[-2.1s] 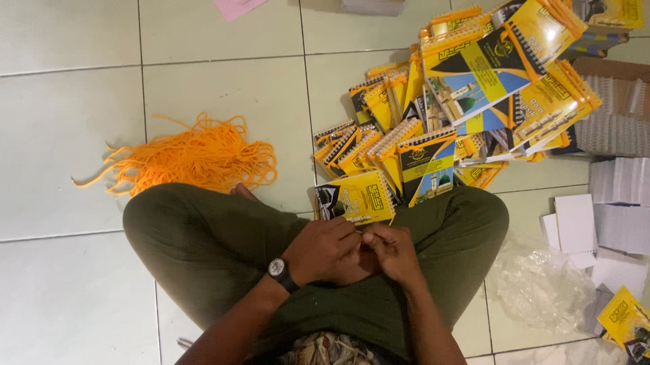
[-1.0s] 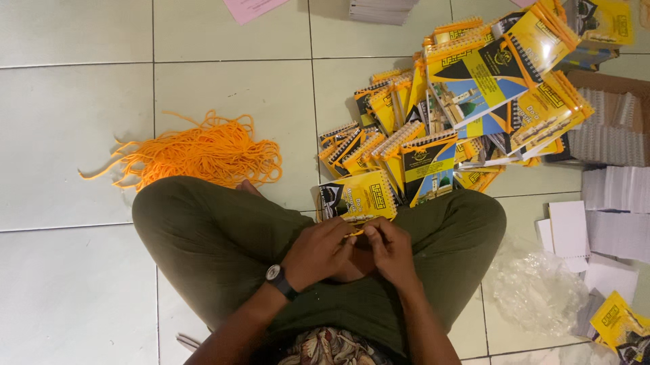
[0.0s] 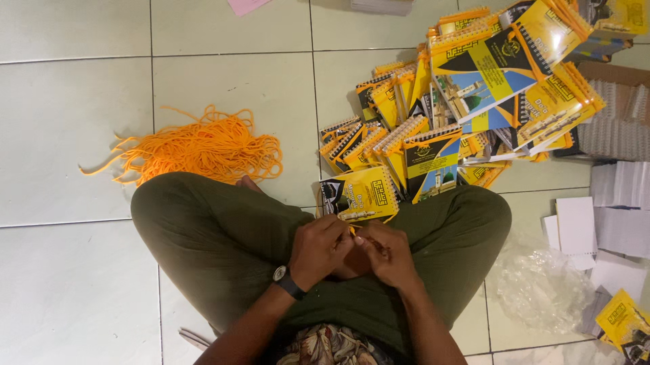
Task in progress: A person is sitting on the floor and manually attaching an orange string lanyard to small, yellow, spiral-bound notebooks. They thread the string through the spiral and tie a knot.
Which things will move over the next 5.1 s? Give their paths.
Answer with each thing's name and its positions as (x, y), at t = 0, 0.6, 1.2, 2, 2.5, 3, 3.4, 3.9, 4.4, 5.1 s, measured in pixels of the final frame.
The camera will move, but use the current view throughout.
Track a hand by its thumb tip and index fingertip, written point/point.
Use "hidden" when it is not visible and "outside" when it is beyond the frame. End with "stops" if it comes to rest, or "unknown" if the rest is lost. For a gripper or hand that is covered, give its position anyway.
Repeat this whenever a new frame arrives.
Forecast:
yellow spiral notebook: (359, 195) (359, 195) (359, 195) (359, 195) (352, 190) (331, 185) (333, 337) (309, 339) (333, 293) (372, 309)
orange string lanyard: (353, 230) (355, 224) (355, 226) (432, 219) (459, 230) (488, 229) (440, 241) (374, 210) (350, 179) (397, 237)
left hand: (352, 236)/(348, 238) (350, 229)/(350, 224) (353, 229)/(354, 221) (313, 204)/(329, 194) (344, 178)/(327, 148) (327, 184)/(326, 173) (343, 322)/(362, 328) (325, 334)/(333, 329) (342, 256)/(344, 265) (361, 284)/(370, 278)
right hand: (359, 242)/(355, 246) (368, 233)/(366, 241) (360, 237)/(357, 237) (518, 229)/(501, 234) (612, 283)/(610, 277) outside (506, 134)/(498, 150) (396, 85)/(391, 84) (424, 51)/(414, 54) (385, 165)/(387, 161)

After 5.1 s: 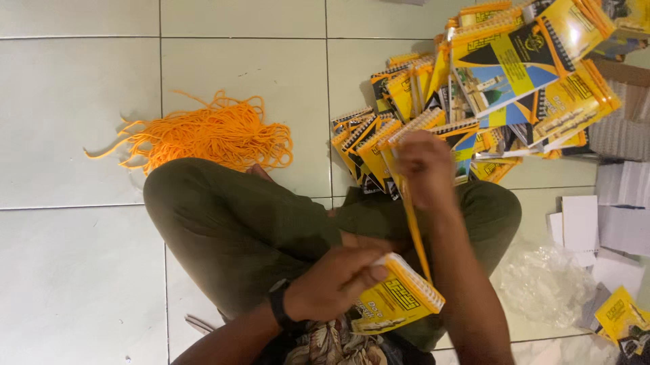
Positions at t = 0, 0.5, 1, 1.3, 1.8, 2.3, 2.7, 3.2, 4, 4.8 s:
yellow spiral notebook: (391, 298) (342, 218) (390, 241) (412, 234) (421, 246) (424, 248) (424, 248) (419, 236) (404, 222) (529, 81)
orange string lanyard: (414, 228) (372, 198) (394, 229) (417, 225) (415, 226) (418, 226) (418, 224) (418, 209) (400, 195) (581, 70)
left hand: (384, 273)/(391, 267) (318, 201)/(325, 198) (367, 213)/(383, 204) (402, 218)/(418, 210) (399, 231)/(411, 225) (407, 243)/(409, 235) (409, 232)/(411, 231) (401, 216)/(405, 216) (376, 211)/(369, 193) (271, 160)/(271, 160)
right hand: (405, 156)/(408, 152) (428, 212)/(411, 212) (415, 237)/(395, 221) (422, 248)/(416, 232) (408, 251)/(404, 243) (415, 239)/(421, 235) (421, 242)/(424, 234) (413, 226)/(418, 219) (427, 228)/(435, 215) (496, 143)/(519, 132)

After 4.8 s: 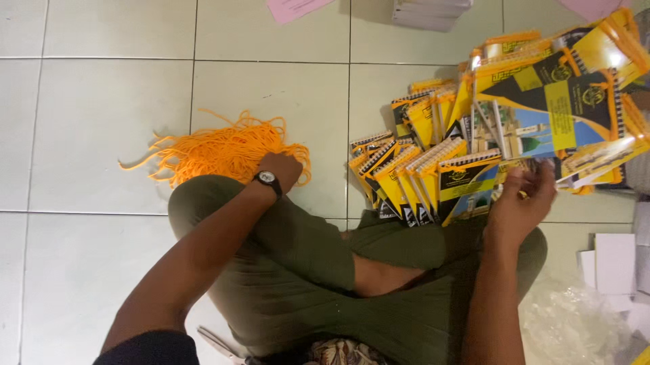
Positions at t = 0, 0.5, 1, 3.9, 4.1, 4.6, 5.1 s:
tall stack of yellow notebooks: (430, 14) (430, 14) (430, 14) outside outside outside (339, 42)
orange string lanyard: hidden (305, 170) (336, 203) (373, 218) stops
left hand: (289, 181)/(289, 181) (298, 186)/(295, 185) (337, 217)/(340, 214) (416, 27)/outside (408, 17)/outside (367, 45)/(374, 2) (322, 112)/(321, 72)
right hand: (520, 178)/(546, 168) (394, 209)/(392, 200) (365, 228)/(368, 197) (446, 22)/(480, 16) (444, 17)/(453, 5) (400, 64)/(416, 53) (352, 113)/(375, 99)

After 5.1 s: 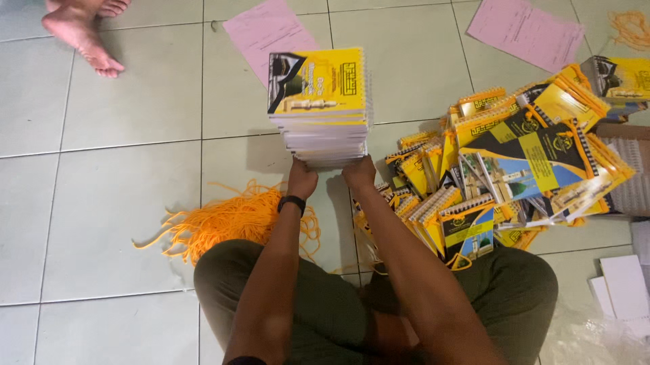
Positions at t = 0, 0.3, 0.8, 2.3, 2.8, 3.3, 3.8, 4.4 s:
tall stack of yellow notebooks: (322, 114) (311, 125) (310, 138) (311, 111) stops
short stack of yellow notebooks: hidden hidden (302, 116) (322, 185) (322, 177) stops
yellow spiral notebook: (317, 81) (303, 104) (295, 112) (320, 180) (321, 174) (313, 272) (347, 347) (387, 358)
orange string lanyard: (381, 270) (381, 270) (381, 270) (381, 270) (381, 270) (413, 273) (409, 267) (453, 305)
left hand: (314, 177)/(309, 142) (300, 188)/(302, 162) (220, 118)/(242, 108) (307, 186)/(306, 174) (305, 187)/(279, 165) (300, 266)/(301, 244) (333, 341)/(333, 319) (369, 340)/(374, 314)
right hand: (342, 174)/(361, 158) (339, 189)/(350, 165) (336, 118)/(341, 131) (333, 193)/(349, 182) (342, 185)/(353, 173) (457, 249)/(455, 239) (472, 287)/(473, 280) (542, 337)/(540, 342)

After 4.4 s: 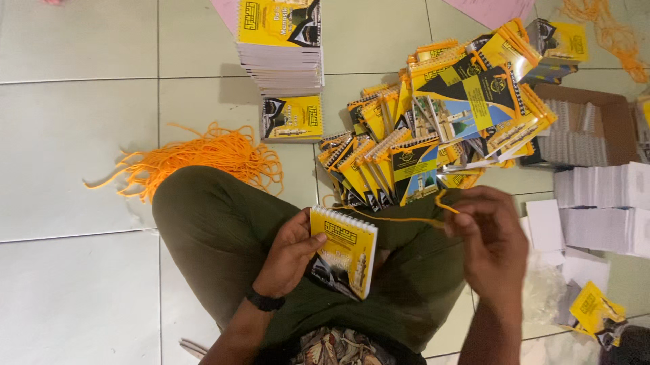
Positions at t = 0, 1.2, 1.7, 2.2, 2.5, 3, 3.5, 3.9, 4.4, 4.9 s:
yellow spiral notebook: (340, 252) (331, 218) (332, 217) (329, 221) (334, 222) (332, 227) (328, 227) (326, 230) (327, 234) (305, 271)
orange string lanyard: (401, 219) (368, 205) (366, 205) (350, 204) (357, 208) (358, 210) (356, 218) (358, 223) (334, 206) (251, 236)
left hand: (325, 237)/(331, 219) (318, 205)/(322, 196) (317, 201)/(321, 194) (322, 206)/(327, 196) (319, 207)/(324, 193) (317, 214)/(322, 198) (312, 216)/(317, 200) (312, 215)/(317, 200) (311, 209)/(323, 189) (92, 209)/(99, 215)
right hand: (461, 215)/(460, 220) (370, 199)/(367, 191) (348, 222)/(365, 171) (331, 233)/(354, 180) (339, 222)/(373, 173) (361, 221)/(369, 181) (373, 225)/(376, 198) (370, 227)/(372, 226) (355, 233)/(364, 212) (330, 246)/(327, 234)

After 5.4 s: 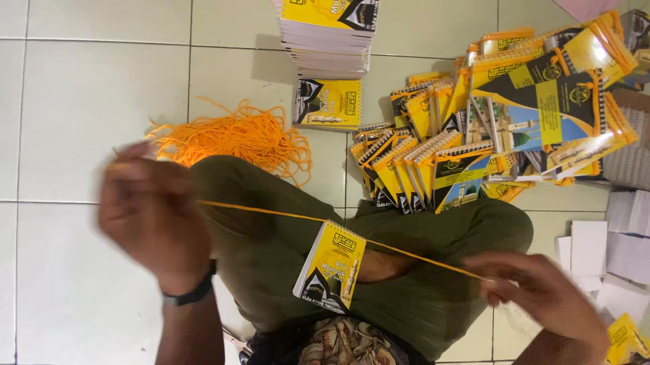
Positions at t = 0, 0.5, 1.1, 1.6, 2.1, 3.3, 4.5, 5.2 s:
orange string lanyard: (330, 223) (386, 229) (386, 236) (383, 240) (386, 240) (386, 240) (376, 242) (375, 235)
left hand: (144, 170)/(153, 173) (375, 238)/(381, 237) (380, 237)/(394, 239) (360, 220)/(371, 221) (360, 218)/(372, 220) (385, 254)/(384, 237) (369, 248)/(378, 235) (367, 247)/(375, 242)
right hand: (483, 283)/(465, 268) (406, 229)/(406, 234) (394, 252)/(393, 256) (410, 268)/(409, 275) (417, 268)/(419, 276) (403, 241)/(401, 238) (379, 238)/(379, 234) (382, 241)/(375, 241)

